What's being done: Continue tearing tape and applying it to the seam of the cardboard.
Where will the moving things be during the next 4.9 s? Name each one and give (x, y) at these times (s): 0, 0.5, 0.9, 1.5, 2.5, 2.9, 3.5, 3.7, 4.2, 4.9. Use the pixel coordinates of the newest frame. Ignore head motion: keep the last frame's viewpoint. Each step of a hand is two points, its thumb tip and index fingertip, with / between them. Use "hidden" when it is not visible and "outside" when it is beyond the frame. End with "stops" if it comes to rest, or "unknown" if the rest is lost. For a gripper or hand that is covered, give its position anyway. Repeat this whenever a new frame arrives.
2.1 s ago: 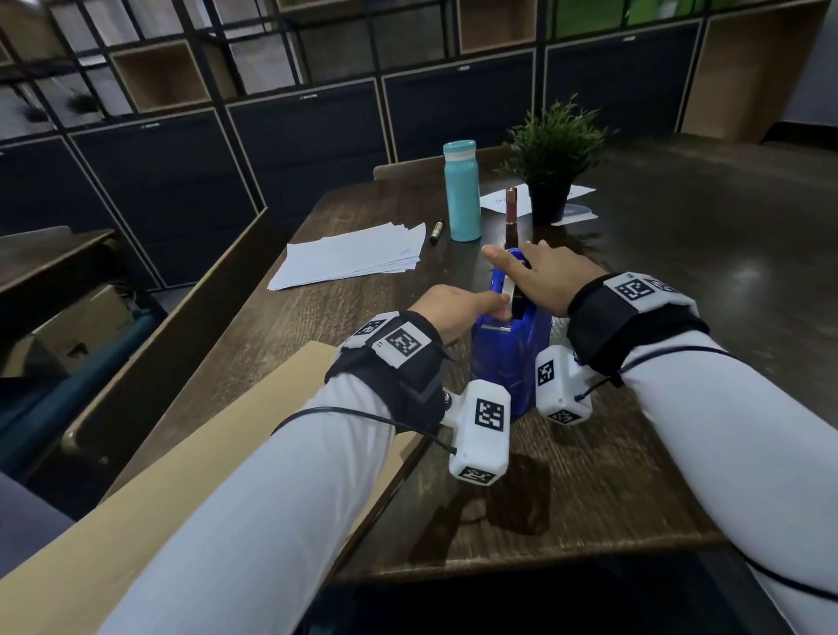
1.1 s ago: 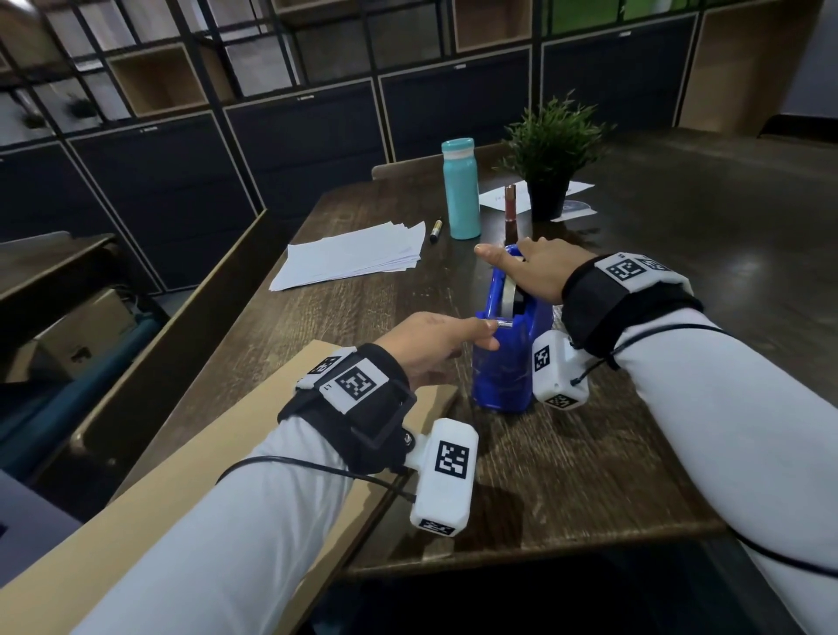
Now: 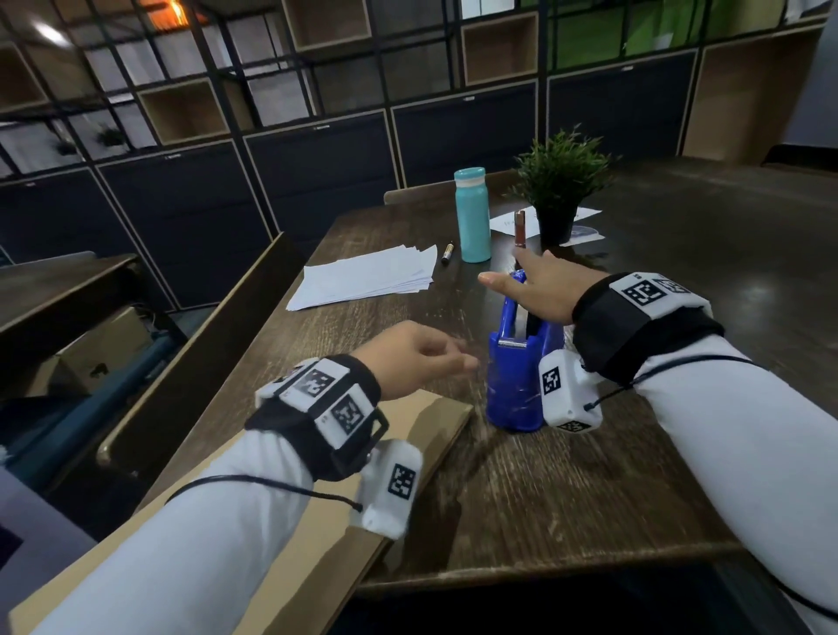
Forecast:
clear tape strip: (477, 365) (344, 345) (301, 356) (310, 369) (292, 421) (296, 419) (292, 418) (290, 420) (290, 423) (298, 423)
left hand: (477, 361)/(467, 382) (367, 353)/(367, 349) (343, 365)/(341, 361) (312, 387)/(331, 379) (300, 442)/(323, 427) (305, 426)/(314, 401) (310, 421)/(313, 399) (308, 427)/(313, 402) (307, 427)/(312, 407) (334, 437)/(326, 393)
right hand: (484, 274)/(514, 256) (366, 322)/(368, 320) (335, 328)/(338, 334) (355, 335)/(359, 347) (342, 394)/(339, 406) (341, 400)/(345, 407) (342, 396)/(340, 409) (341, 394)/(339, 406) (335, 402)/(339, 410) (337, 402)/(349, 409)

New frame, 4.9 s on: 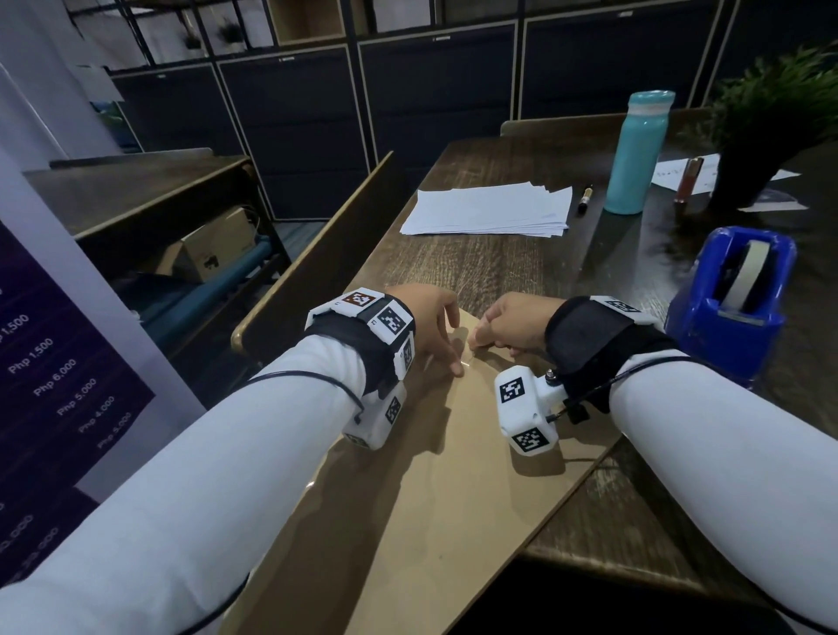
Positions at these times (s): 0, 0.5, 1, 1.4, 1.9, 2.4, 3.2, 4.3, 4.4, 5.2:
clear tape strip: (465, 356) (465, 354) (464, 355) (463, 357) (482, 340) stops
left hand: (463, 376)/(455, 329) (461, 377)/(455, 329) (461, 376)/(457, 328) (447, 379)/(451, 337) (442, 379)/(451, 339) (442, 376)/(449, 343) (444, 371)/(456, 337) (752, 291)/(753, 314) (749, 290)/(750, 308) (745, 327)/(743, 344)
right hand: (469, 341)/(477, 350) (460, 347)/(476, 346) (465, 352)/(481, 345) (472, 351)/(493, 335) (446, 374)/(489, 349) (465, 347)/(499, 340) (529, 296)/(529, 308) (731, 221)/(779, 304) (727, 220)/(777, 306) (721, 217)/(791, 293)

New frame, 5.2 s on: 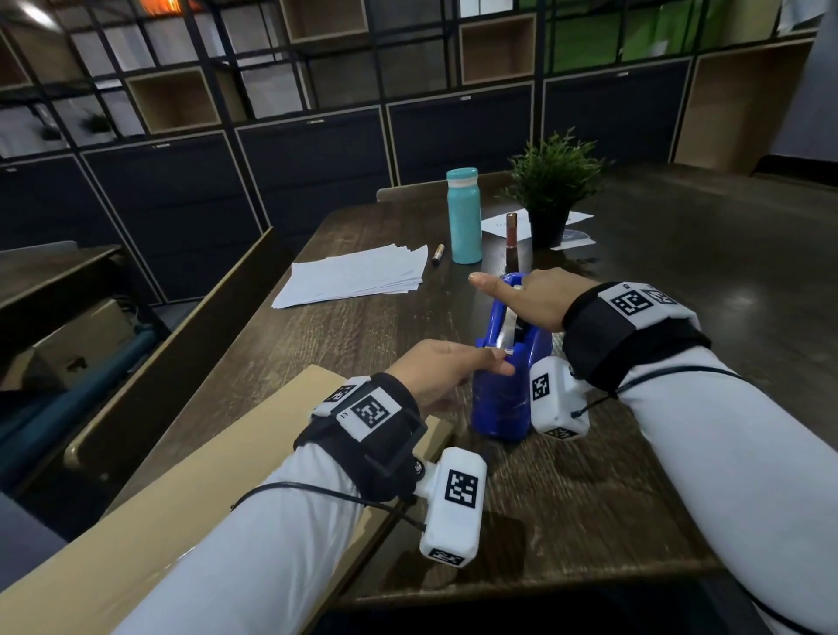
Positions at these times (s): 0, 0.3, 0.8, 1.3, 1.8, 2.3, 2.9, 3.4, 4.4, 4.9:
clear tape strip: (505, 348) (499, 359) (413, 337) (321, 332) (320, 381) (326, 396) stops
left hand: (502, 357)/(508, 369) (503, 357)/(509, 375) (408, 340)/(420, 341) (323, 355)/(334, 341) (294, 401)/(312, 400) (293, 410)/(320, 412) (290, 408)/(321, 410) (287, 406)/(320, 409) (281, 406)/(321, 397) (296, 407)/(338, 388)
right hand: (470, 276)/(532, 324) (470, 277)/(530, 330) (434, 286)/(439, 274) (325, 324)/(328, 331) (347, 353)/(335, 365) (338, 381)/(340, 387) (340, 383)/(342, 389) (342, 381)/(344, 390) stops

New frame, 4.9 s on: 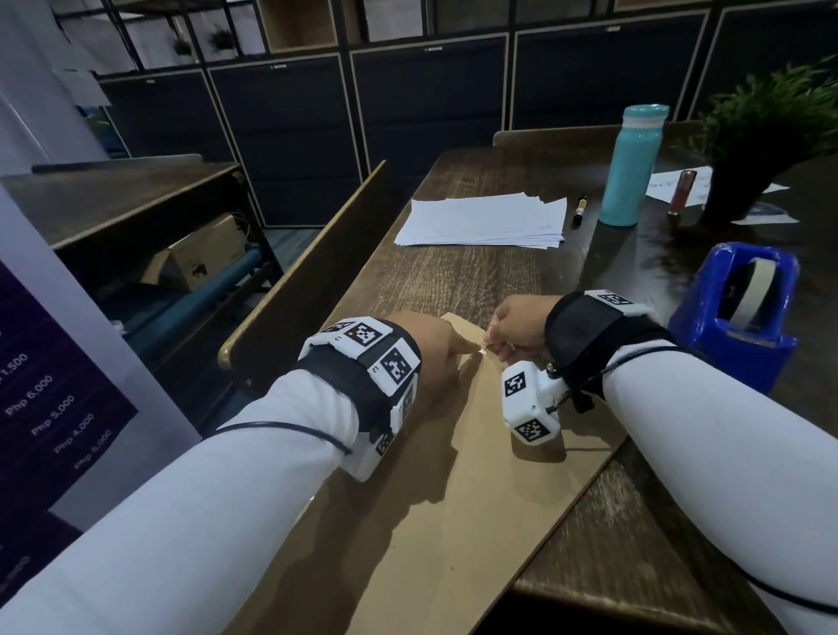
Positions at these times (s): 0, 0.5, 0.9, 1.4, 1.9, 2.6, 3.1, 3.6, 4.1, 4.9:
blue tape dispenser: (740, 316) (740, 316) (740, 316) (740, 316) (740, 316) (740, 316) (740, 316) (740, 316) (725, 340) (699, 284)
flat brown cardboard: (406, 492) (406, 492) (406, 492) (406, 492) (406, 492) (406, 492) (418, 450) (451, 395) (380, 346) (380, 346)
left hand: (446, 354)/(487, 343) (460, 357)/(467, 343) (448, 373)/(469, 354) (451, 382)/(471, 365) (450, 375)/(478, 359) (478, 399)/(468, 369) (514, 373)/(471, 341) (502, 318)/(481, 314) (730, 267)/(693, 305) (716, 260)/(671, 284)
right hand: (485, 339)/(491, 352) (484, 345)/(494, 352) (475, 352)/(505, 343) (454, 353)/(509, 343) (490, 339)/(515, 339) (477, 346)/(515, 341) (535, 299)/(540, 289) (640, 307)/(654, 250) (694, 334)/(811, 254) (692, 310)/(724, 298)

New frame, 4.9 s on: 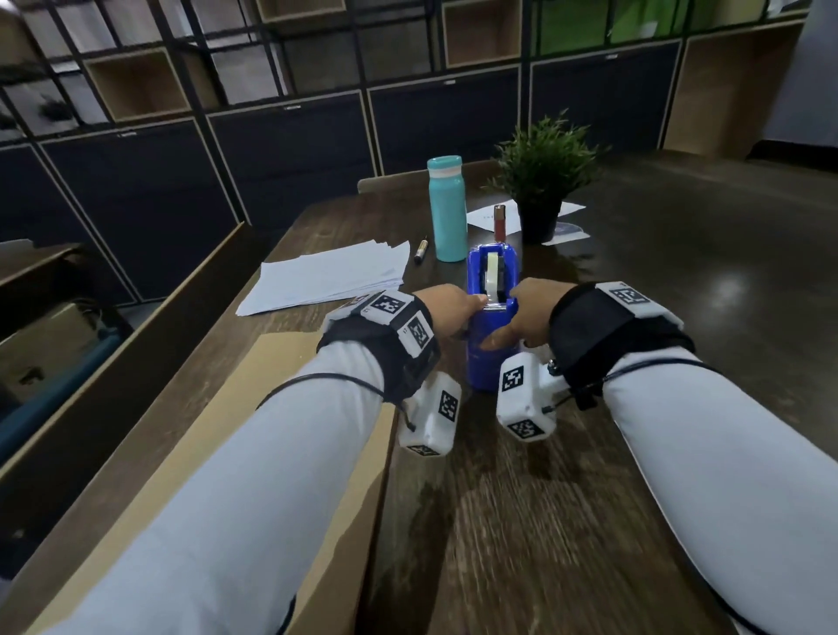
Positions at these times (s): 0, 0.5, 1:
blue tape dispenser: (492, 316) (497, 277) (506, 261)
left hand: (486, 298)/(468, 322) (487, 262)/(474, 266) (499, 248)/(486, 240)
right hand: (478, 347)/(509, 327) (492, 295)/(511, 278) (509, 273)/(523, 259)

